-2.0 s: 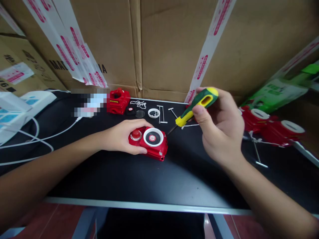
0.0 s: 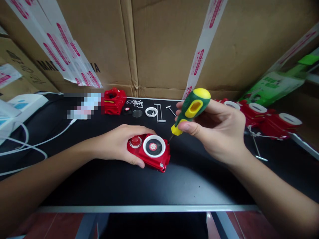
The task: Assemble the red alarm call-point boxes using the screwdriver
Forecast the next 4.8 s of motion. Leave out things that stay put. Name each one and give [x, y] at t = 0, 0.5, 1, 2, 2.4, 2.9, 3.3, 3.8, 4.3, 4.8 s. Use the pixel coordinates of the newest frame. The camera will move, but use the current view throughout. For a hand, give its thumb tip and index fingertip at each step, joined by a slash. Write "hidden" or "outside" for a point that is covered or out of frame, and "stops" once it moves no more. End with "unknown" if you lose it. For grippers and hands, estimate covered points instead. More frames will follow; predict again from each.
green and yellow screwdriver: [188, 114] [185, 113] [189, 113] [186, 111] [180, 109] [181, 110] [185, 108] [179, 108] [178, 109] [191, 109]
left hand: [144, 169]/[156, 138] [147, 173]/[156, 141] [147, 171]/[156, 140] [147, 169]/[155, 138] [148, 169]/[154, 136] [148, 168]/[154, 135] [147, 167]/[153, 135] [148, 165]/[153, 133] [148, 164]/[154, 134] [149, 161]/[151, 131]
right hand: [174, 127]/[184, 121] [168, 134]/[181, 121] [169, 138]/[183, 126] [169, 134]/[174, 119] [167, 134]/[168, 115] [168, 137]/[170, 117] [166, 135]/[168, 120] [169, 134]/[167, 120] [168, 138]/[171, 116] [166, 135]/[172, 120]

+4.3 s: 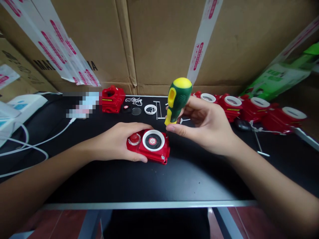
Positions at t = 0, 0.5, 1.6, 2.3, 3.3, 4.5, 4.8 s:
green and yellow screwdriver: [176, 104] [190, 104] [179, 102] [175, 100] [184, 101] stops
left hand: [148, 162]/[153, 131] [149, 159]/[150, 128] [148, 156]/[157, 136] stops
right hand: [166, 135]/[169, 112] [164, 132]/[171, 116] [167, 127]/[170, 109] [165, 131]/[174, 111] [164, 132]/[170, 116] [165, 128]/[171, 114] [170, 122]/[165, 110]

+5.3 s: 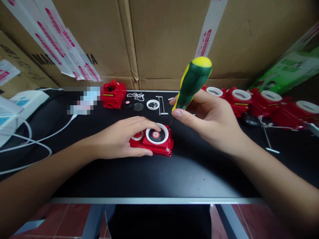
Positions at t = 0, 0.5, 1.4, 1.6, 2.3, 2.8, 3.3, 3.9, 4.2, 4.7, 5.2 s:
green and yellow screwdriver: [189, 90] [198, 92] [193, 88] [193, 89] [205, 96] [187, 88] [186, 88] [197, 106] [198, 101] [186, 88] [198, 93]
right hand: [170, 116]/[173, 108] [169, 118]/[168, 104] [170, 120]/[170, 104] [170, 120]/[173, 102] [171, 117]/[174, 109] [173, 118]/[174, 99] [170, 118]/[174, 106] [175, 132]/[165, 121] [166, 130]/[170, 118] [174, 112]/[172, 93] [182, 112]/[179, 107]

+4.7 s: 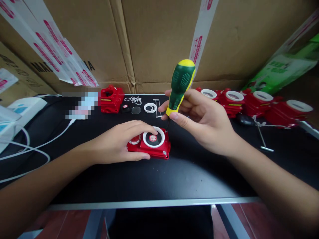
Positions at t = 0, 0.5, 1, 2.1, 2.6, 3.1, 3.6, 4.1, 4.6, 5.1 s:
green and yellow screwdriver: [178, 92] [190, 96] [178, 127] [173, 102] [177, 77] [204, 94] [188, 104] [185, 99] [183, 100] [184, 103]
red alarm box with white ring and button: [149, 143] [149, 143] [149, 143] [149, 143] [147, 139] [148, 135] stops
left hand: [148, 156]/[156, 135] [148, 156]/[156, 136] [148, 156]/[156, 136] [149, 157]/[157, 135] [137, 150]/[154, 130] [143, 146]/[153, 126] [143, 145]/[153, 126] stops
right hand: [168, 116]/[166, 97] [176, 115]/[174, 110] [170, 137]/[175, 136] [162, 114]/[164, 113] [165, 81]/[171, 91] [199, 83]/[186, 108] [175, 102]/[175, 118] [176, 90]/[175, 108] [173, 92]/[175, 107] [159, 142]/[163, 125]

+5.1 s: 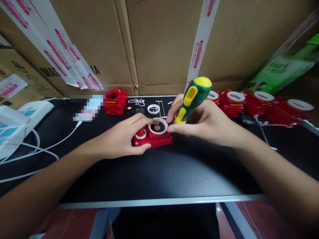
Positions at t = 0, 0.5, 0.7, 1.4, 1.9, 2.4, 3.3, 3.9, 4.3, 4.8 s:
green and yellow screwdriver: [190, 103] [187, 103] [184, 102] [180, 101] [187, 98] [186, 98] [184, 101] [181, 96] [179, 101] [177, 96]
left hand: [149, 144]/[157, 124] [147, 143]/[158, 125] [150, 144]/[159, 125] [150, 142]/[152, 114] [151, 140]/[151, 113] [151, 141]/[151, 113] [149, 142]/[152, 116] stops
right hand: [168, 140]/[169, 124] [169, 135]/[168, 117] [170, 133]/[170, 117] [169, 132]/[169, 119] [166, 124]/[170, 112] [167, 123]/[168, 109] [166, 133]/[168, 123] [161, 123]/[178, 117] [167, 131]/[178, 123] [164, 123]/[180, 118]

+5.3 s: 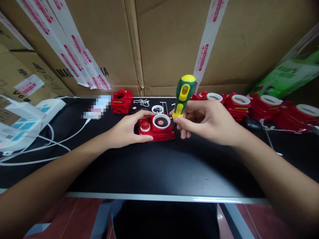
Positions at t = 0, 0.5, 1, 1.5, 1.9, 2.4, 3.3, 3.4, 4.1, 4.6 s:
green and yellow screwdriver: [183, 100] [184, 98] [183, 99] [184, 104] [182, 99] [184, 101] [186, 104] [188, 103] stops
left hand: [154, 140]/[156, 116] [154, 141]/[156, 117] [154, 141]/[157, 117] [154, 141]/[156, 117] [155, 141]/[157, 117] [154, 141]/[157, 117] [153, 141]/[157, 117] [153, 141]/[157, 117] [154, 141]/[158, 116] [153, 140]/[159, 124]
right hand: [171, 126]/[179, 127] [166, 121]/[176, 118] [169, 123]/[174, 118] [173, 129]/[175, 118] [171, 126]/[175, 114] [174, 130]/[179, 113] [177, 129]/[174, 113] [177, 128]/[172, 114] [173, 129]/[172, 116] [178, 129]/[175, 112]

